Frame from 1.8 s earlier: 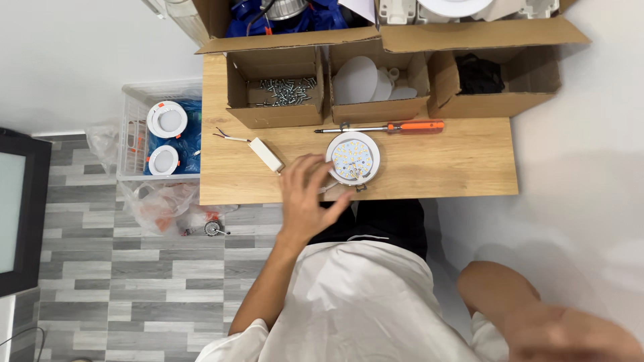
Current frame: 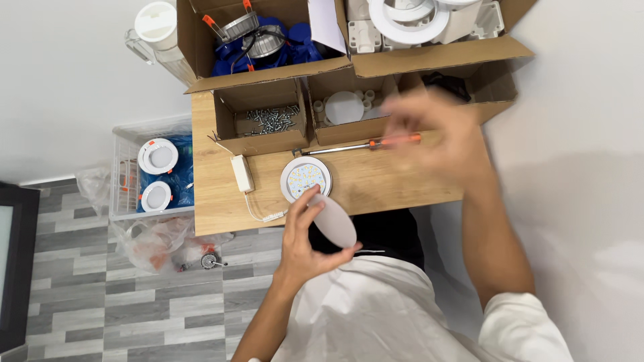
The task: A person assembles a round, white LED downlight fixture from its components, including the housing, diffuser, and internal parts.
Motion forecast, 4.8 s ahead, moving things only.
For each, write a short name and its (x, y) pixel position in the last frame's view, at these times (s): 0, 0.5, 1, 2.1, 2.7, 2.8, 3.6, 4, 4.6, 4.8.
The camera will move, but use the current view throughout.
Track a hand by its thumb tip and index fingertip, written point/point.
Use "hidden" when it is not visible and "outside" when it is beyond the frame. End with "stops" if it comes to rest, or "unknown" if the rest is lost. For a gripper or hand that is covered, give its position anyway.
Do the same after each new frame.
large frosted diffuser disc: (333, 221) (337, 256) (343, 256) (355, 192) (372, 185) stops
left hand: (362, 250)/(325, 209) (363, 287)/(332, 242) (367, 291)/(340, 244) (372, 224)/(356, 185) (379, 222)/(372, 180) (379, 222)/(373, 179) (380, 221)/(374, 177) (381, 219)/(374, 179) (371, 204)/(372, 179) (352, 207)/(344, 183)
right hand: (389, 141)/(386, 113) outside unknown

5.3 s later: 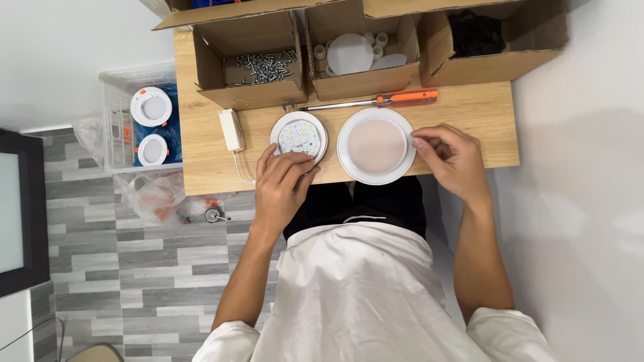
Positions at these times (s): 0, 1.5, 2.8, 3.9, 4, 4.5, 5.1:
round gray LED housing with wired white driver: (299, 139) (390, 151) (379, 144) stops
left hand: (320, 173)/(317, 171) (361, 171)/(353, 150) (360, 152)/(358, 130) (360, 152)/(359, 131) (360, 152)/(359, 131) (359, 153)/(357, 132) (381, 186)/(393, 126)
right hand: (419, 146)/(415, 141) (413, 157)/(422, 141) (398, 145)/(404, 130) (397, 146)/(402, 131) (397, 146)/(401, 131) (396, 147)/(401, 133) (394, 147)/(407, 127)

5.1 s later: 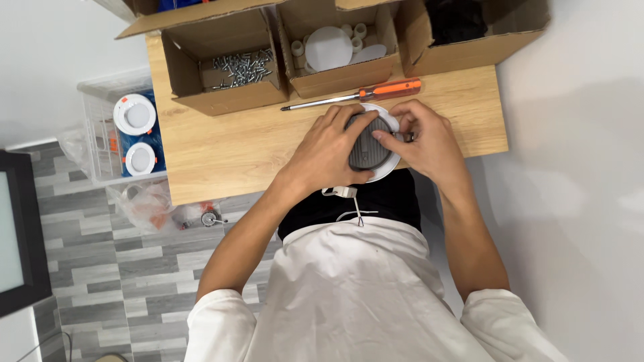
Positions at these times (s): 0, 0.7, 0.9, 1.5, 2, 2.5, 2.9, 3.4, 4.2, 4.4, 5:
round gray LED housing with wired white driver: (368, 142) (360, 162) (364, 182) (359, 191) (361, 195) (357, 193) (358, 197) (354, 205) (334, 191) (317, 189) hidden
large frosted diffuser disc: hidden hidden hidden hidden hidden hidden hidden hidden (361, 190) (343, 186) (328, 183)
large white trim ring: (365, 143) (380, 163) (386, 185) (378, 192) (378, 196) (373, 194) (376, 199) (371, 208) (355, 191) (340, 187) (328, 184)
left hand: (369, 182)/(377, 120) (377, 207)/(368, 133) (379, 232)/(368, 151) (370, 242)/(358, 160) (374, 215)/(369, 160) (379, 216)/(366, 162) (378, 227)/(358, 163) (376, 231)/(366, 192) (323, 212)/(337, 164) (316, 207)/(325, 157) (284, 177)/(310, 164)
right hand: (379, 141)/(392, 120) (381, 228)/(402, 122) (369, 249)/(395, 130) (369, 254)/(376, 136) (372, 264)/(381, 139) (382, 235)/(367, 137) (381, 258)/(376, 140) (379, 270)/(370, 154) (335, 252)/(357, 140) (317, 244)/(342, 144) (390, 197)/(367, 145)

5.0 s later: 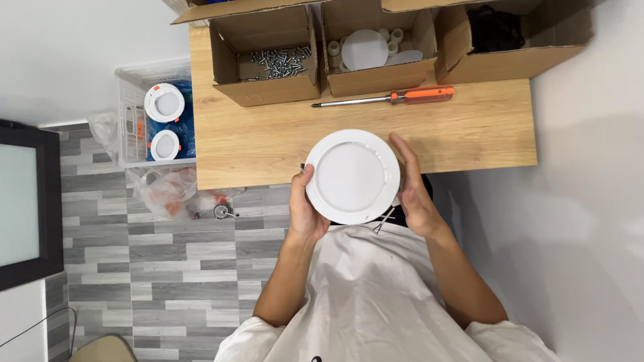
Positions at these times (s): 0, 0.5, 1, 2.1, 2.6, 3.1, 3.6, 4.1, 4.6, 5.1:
round gray LED housing with wired white driver: hidden hidden hidden hidden hidden (319, 175) (166, 145) hidden hidden hidden
large frosted diffuser disc: (351, 177) (342, 203) (317, 181) (338, 177) (320, 183) (289, 178) (143, 164) (118, 126) (140, 136) (138, 129)
large white trim ring: (352, 177) (343, 203) (318, 181) (338, 176) (320, 183) (290, 178) (143, 164) (118, 126) (140, 136) (138, 129)
left hand: (310, 166)/(334, 157) (305, 175)/(336, 166) (275, 176)/(303, 162) (296, 181)/(315, 164) (295, 174)/(310, 165) (281, 191)/(297, 177) (162, 179)/(157, 161) (126, 126)/(125, 130) (138, 134)/(145, 142) (125, 126)/(131, 122)
right hand: (416, 192)/(395, 142) (373, 242)/(361, 215) (382, 221)/(376, 215) (380, 158)/(381, 138) (359, 202)/(359, 132) (330, 193)/(322, 139) (311, 183)/(307, 152) (300, 177)/(300, 156) stops

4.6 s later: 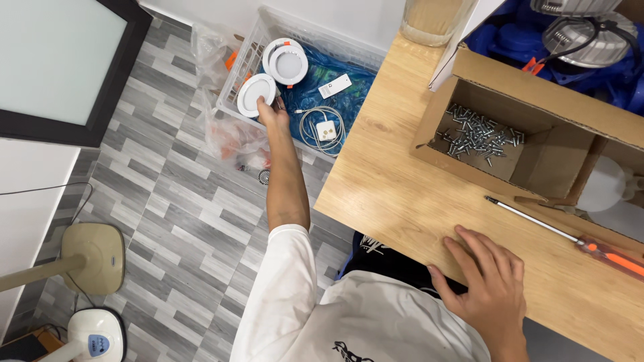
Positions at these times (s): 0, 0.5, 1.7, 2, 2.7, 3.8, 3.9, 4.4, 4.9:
large frosted diffuser disc: (257, 96) (263, 93) (272, 105) stops
large white trim ring: (257, 96) (263, 93) (272, 105) stops
small frosted diffuser disc: (598, 184) (598, 184) (598, 184) (600, 185) (606, 189) (483, 240) (491, 239) (515, 255) (494, 233)
small white trim ring: hidden hidden outside outside outside outside outside outside (608, 309)
left hand: (257, 93)/(254, 100) (255, 87)/(259, 80) outside outside (577, 200)/(601, 196) (460, 239)/(474, 233) (467, 246)/(481, 236) (497, 272)/(508, 261) (489, 261)/(480, 255)
right hand: (432, 266)/(448, 247) (434, 273)/(449, 252) (445, 294)/(461, 272) (444, 288)/(458, 266) (444, 287)/(458, 266) outside outside outside (558, 342)/(580, 339)

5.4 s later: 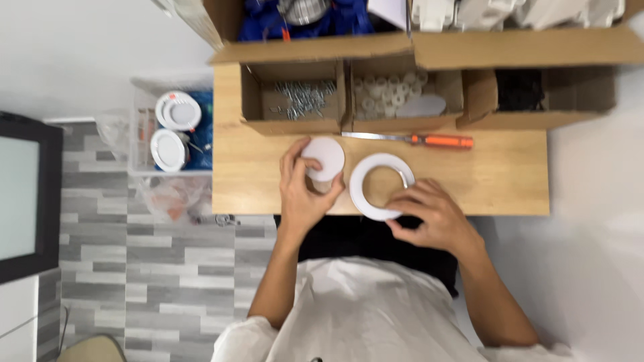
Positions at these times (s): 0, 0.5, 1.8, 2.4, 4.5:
small frosted diffuser disc: (322, 159) (359, 178) (378, 185) (379, 186) (377, 181)
left hand: (342, 181)/(319, 178) (372, 208)/(356, 185) (382, 221)/(374, 188) (384, 208)/(387, 183) outside
right hand: (390, 225)/(387, 215) (404, 210)/(403, 194) (413, 197)/(410, 190) (411, 198)/(409, 190) (406, 198)/(405, 190)

